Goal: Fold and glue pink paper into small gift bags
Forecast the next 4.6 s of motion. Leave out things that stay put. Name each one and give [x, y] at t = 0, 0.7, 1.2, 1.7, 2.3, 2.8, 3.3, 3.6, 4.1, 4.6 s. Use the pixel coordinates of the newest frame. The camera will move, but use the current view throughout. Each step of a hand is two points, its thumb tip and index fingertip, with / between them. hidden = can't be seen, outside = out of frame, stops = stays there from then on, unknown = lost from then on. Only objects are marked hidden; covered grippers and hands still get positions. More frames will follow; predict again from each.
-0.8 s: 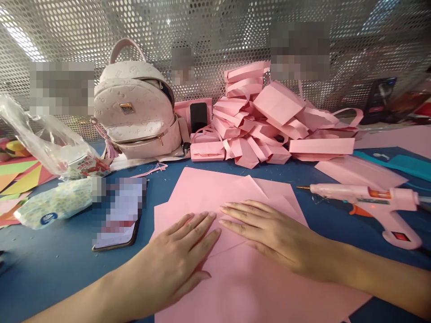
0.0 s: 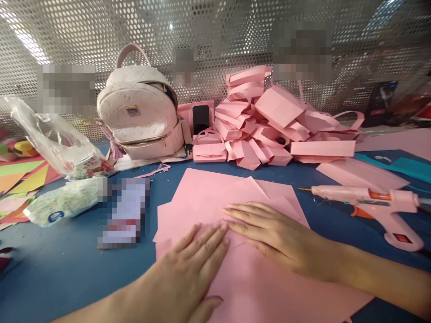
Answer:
creased pink paper sheet: [242, 264] [248, 278] [247, 284] [249, 267] [246, 271] [244, 278] [233, 258] [235, 260] [236, 252] [232, 252]
left hand: [216, 295]/[231, 245] outside/[234, 257] outside/[234, 264] outside/[236, 256] [211, 272]/[234, 254] [182, 270]/[176, 241] [172, 227]/[176, 225] [164, 232]/[172, 236] [178, 190]/[176, 200] [185, 207]/[185, 203]
right hand: [249, 240]/[223, 223] [191, 245]/[174, 239] [185, 253]/[167, 236] [271, 219]/[250, 205] [271, 214]/[255, 187] [237, 238]/[230, 214] [238, 215]/[241, 218] [244, 219]/[243, 226] [240, 216]/[260, 203] [230, 203]/[258, 207]

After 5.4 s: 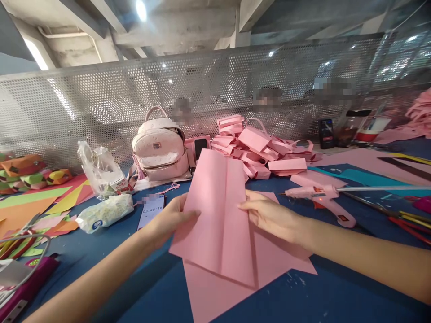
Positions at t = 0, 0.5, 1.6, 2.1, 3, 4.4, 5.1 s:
creased pink paper sheet: [219, 220] [222, 247] [230, 236] [229, 234] [229, 239] [230, 243] [229, 252]
left hand: [207, 212]/[207, 201] [197, 225]/[219, 215] [233, 271]/[226, 217] [213, 246]/[223, 225] [223, 256]/[233, 241] [239, 293]/[236, 241] [206, 242]/[218, 228]
right hand: [237, 207]/[229, 190] [256, 246]/[244, 245] [238, 238]/[221, 213] [242, 239]/[224, 212] [235, 239]/[218, 217] [245, 219]/[230, 205] [250, 227]/[246, 196]

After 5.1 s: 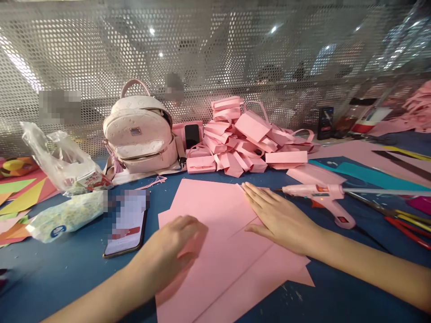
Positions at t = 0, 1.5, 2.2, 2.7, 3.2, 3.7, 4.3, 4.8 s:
creased pink paper sheet: [219, 256] [227, 245] [230, 253] [225, 239] [225, 229] [242, 248] [237, 257] [231, 248]
left hand: [192, 249]/[207, 232] [199, 257]/[212, 239] [207, 280]/[221, 259] [196, 244]/[209, 236] [198, 238]/[212, 228] [204, 251]/[219, 236] [198, 249]/[213, 225] [202, 252]/[210, 216]
right hand: [243, 228]/[241, 192] [248, 240]/[234, 243] [248, 281]/[222, 247] [221, 232]/[213, 240] [231, 219]/[227, 223] [234, 220]/[214, 203] [209, 212]/[199, 192] [205, 212]/[194, 193]

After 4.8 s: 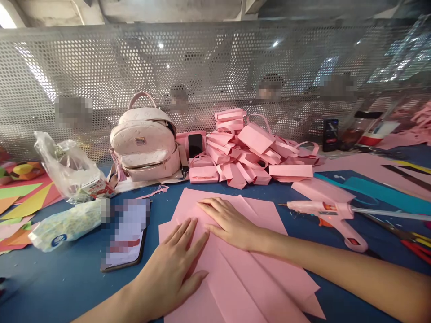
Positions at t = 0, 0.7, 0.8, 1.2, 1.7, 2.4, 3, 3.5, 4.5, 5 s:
creased pink paper sheet: [232, 267] [227, 261] [228, 260] [229, 257] [230, 258] [228, 261] [230, 271] [235, 279] [228, 259] [228, 259]
left hand: [201, 270]/[210, 231] [201, 265]/[206, 227] [202, 267]/[206, 226] [204, 268]/[205, 223] [203, 266]/[204, 222] [201, 266]/[208, 228] [218, 310]/[238, 270] [214, 301]/[234, 264] [218, 291]/[247, 272] [216, 290]/[248, 276]
right hand: [206, 226]/[195, 205] [197, 206]/[200, 208] [198, 205]/[200, 208] [197, 206]/[199, 208] [196, 207]/[199, 209] [197, 208]/[198, 209] [197, 207]/[197, 204] outside [291, 315]/outside [289, 319]/outside

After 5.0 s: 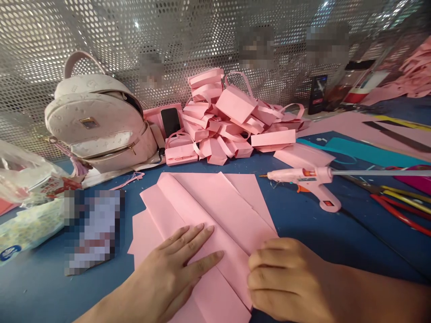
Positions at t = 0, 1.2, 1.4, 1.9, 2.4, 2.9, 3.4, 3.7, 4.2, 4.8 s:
creased pink paper sheet: [202, 240] [202, 241] [202, 242] [200, 239] [199, 237] [197, 244] [197, 243] [196, 246] [195, 249] [200, 258]
left hand: [191, 271]/[223, 253] [215, 308]/[234, 275] [217, 310]/[234, 274] [219, 302]/[248, 293] [222, 307]/[250, 297] outside/[249, 304] outside/[248, 306] outside/[248, 309] outside/[247, 309] [200, 292]/[221, 255]
right hand: [256, 296]/[260, 302] [253, 299]/[260, 306] [255, 304]/[258, 307] [261, 307]/[255, 302] [262, 270]/[238, 257] [206, 209]/[195, 204] [178, 182]/[175, 181] [178, 184]/[172, 178] [252, 256]/[220, 243] [248, 252]/[249, 268]

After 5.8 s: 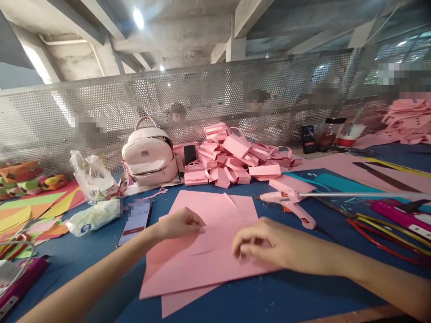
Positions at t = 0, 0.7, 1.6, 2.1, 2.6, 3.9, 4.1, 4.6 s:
creased pink paper sheet: [212, 262] [223, 253] [220, 262] [221, 254] [219, 245] [219, 243] [216, 243] [205, 250]
left hand: [209, 233]/[205, 234] [183, 242]/[188, 246] [188, 279]/[198, 261] [189, 261]/[195, 261] [187, 243]/[192, 251] [187, 251]/[194, 263] [182, 246]/[189, 256] [151, 251]/[162, 252]
right hand: [242, 247]/[234, 258] [245, 231]/[247, 236] [233, 270]/[216, 258] [227, 261]/[217, 257] [222, 232]/[224, 240] [225, 233]/[220, 237] [223, 233]/[221, 237] [244, 226]/[245, 235]

